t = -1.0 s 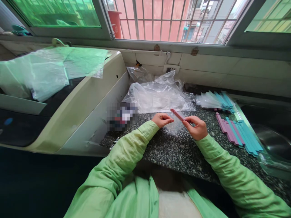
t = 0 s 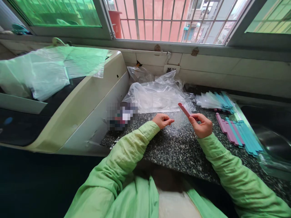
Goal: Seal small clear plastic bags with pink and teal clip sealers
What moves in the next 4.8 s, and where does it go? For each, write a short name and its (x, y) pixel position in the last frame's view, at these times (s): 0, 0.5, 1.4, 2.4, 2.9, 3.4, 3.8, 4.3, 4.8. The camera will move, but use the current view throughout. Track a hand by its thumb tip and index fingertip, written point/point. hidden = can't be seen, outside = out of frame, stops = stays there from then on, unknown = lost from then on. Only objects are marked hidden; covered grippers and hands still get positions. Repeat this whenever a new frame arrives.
pink clip sealer: (185, 111) (177, 117) (180, 116) (178, 112) (178, 111) (176, 108) (175, 108) (176, 117) (184, 113)
small clear plastic bag: (180, 121) (174, 125) (179, 125) (178, 121) (178, 120) (176, 117) (175, 117) (173, 124) (178, 120)
left hand: (174, 121)/(170, 125) (176, 122)/(171, 121) (175, 119)/(171, 120) (172, 115)/(169, 116) (172, 113)/(169, 115) (170, 111)/(168, 113) (169, 111)/(167, 112) (173, 115)/(168, 116) (180, 107)/(176, 110)
right hand: (189, 117)/(189, 117) (183, 122)/(182, 122) (182, 121)/(183, 120) (182, 120)/(183, 123) (183, 120)/(184, 123) (183, 120)/(183, 122) (183, 120)/(183, 123) (183, 120)/(184, 115) (190, 118)/(191, 117)

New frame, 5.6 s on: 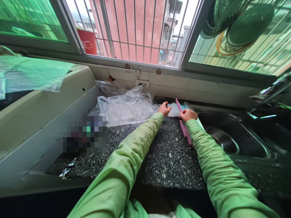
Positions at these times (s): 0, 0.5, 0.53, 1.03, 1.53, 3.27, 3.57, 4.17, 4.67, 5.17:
pink clip sealer: (179, 107) (179, 109) (179, 109) hidden hidden hidden hidden (174, 110) stops
small clear plastic bag: (173, 110) (172, 110) (172, 110) (162, 111) stops
small clear plastic bag: hidden hidden hidden hidden hidden hidden (159, 98) (145, 128) stops
left hand: (172, 107)/(169, 103) (172, 117)/(171, 112) (172, 117)/(171, 113) (153, 129)/(152, 127) (143, 139)/(143, 135) (144, 136)/(143, 134) (143, 130)/(143, 129) (140, 124)/(140, 125) stops
right hand: (181, 112)/(182, 113) (181, 113)/(183, 114) (181, 112)/(183, 114) (165, 101)/(166, 102) (163, 96)/(165, 95) (158, 97)/(160, 96) (161, 102)/(162, 99) (149, 133)/(148, 126) (153, 128)/(154, 128) (150, 131)/(151, 132)

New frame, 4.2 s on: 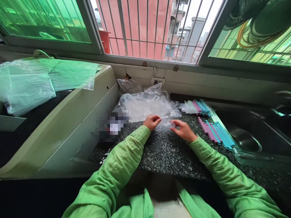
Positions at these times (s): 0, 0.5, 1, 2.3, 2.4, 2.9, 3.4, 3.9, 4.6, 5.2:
right hand: (171, 128)/(169, 122) (176, 123)/(176, 124) (173, 126)/(173, 127) (178, 123)/(178, 125) (178, 122)/(178, 125) (175, 125)/(175, 126) stops

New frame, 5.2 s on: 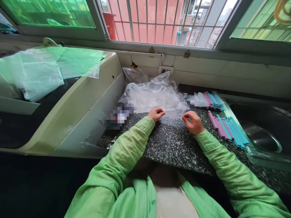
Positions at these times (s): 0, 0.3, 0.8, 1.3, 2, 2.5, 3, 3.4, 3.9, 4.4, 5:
small clear plastic bag: (173, 117) (174, 116) (181, 126) (182, 128) (181, 131) (181, 130) (177, 125) (176, 125) (175, 125) (178, 123) (175, 126)
left hand: (165, 113)/(164, 115) (166, 113)/(164, 115) (170, 125)/(170, 126) (172, 127)/(171, 127) (179, 126)/(172, 130) (177, 126)/(172, 130) (176, 121)/(171, 126) stops
right hand: (183, 117)/(184, 119) (184, 116)/(185, 118) (182, 115)/(181, 114) (180, 117)/(181, 119) (178, 119)/(179, 122) (178, 120)/(179, 122) (180, 118)/(181, 121) (179, 120)/(180, 123) (178, 121)/(179, 123) (182, 118)/(183, 121) (178, 121)/(180, 124)

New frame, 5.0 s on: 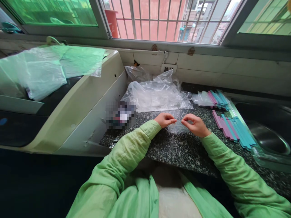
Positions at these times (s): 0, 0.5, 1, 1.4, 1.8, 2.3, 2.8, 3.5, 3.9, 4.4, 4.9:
small clear plastic bag: (178, 125) (179, 124) (179, 125) (176, 127) (178, 125) (176, 129) (176, 125) (176, 126) (175, 130) stops

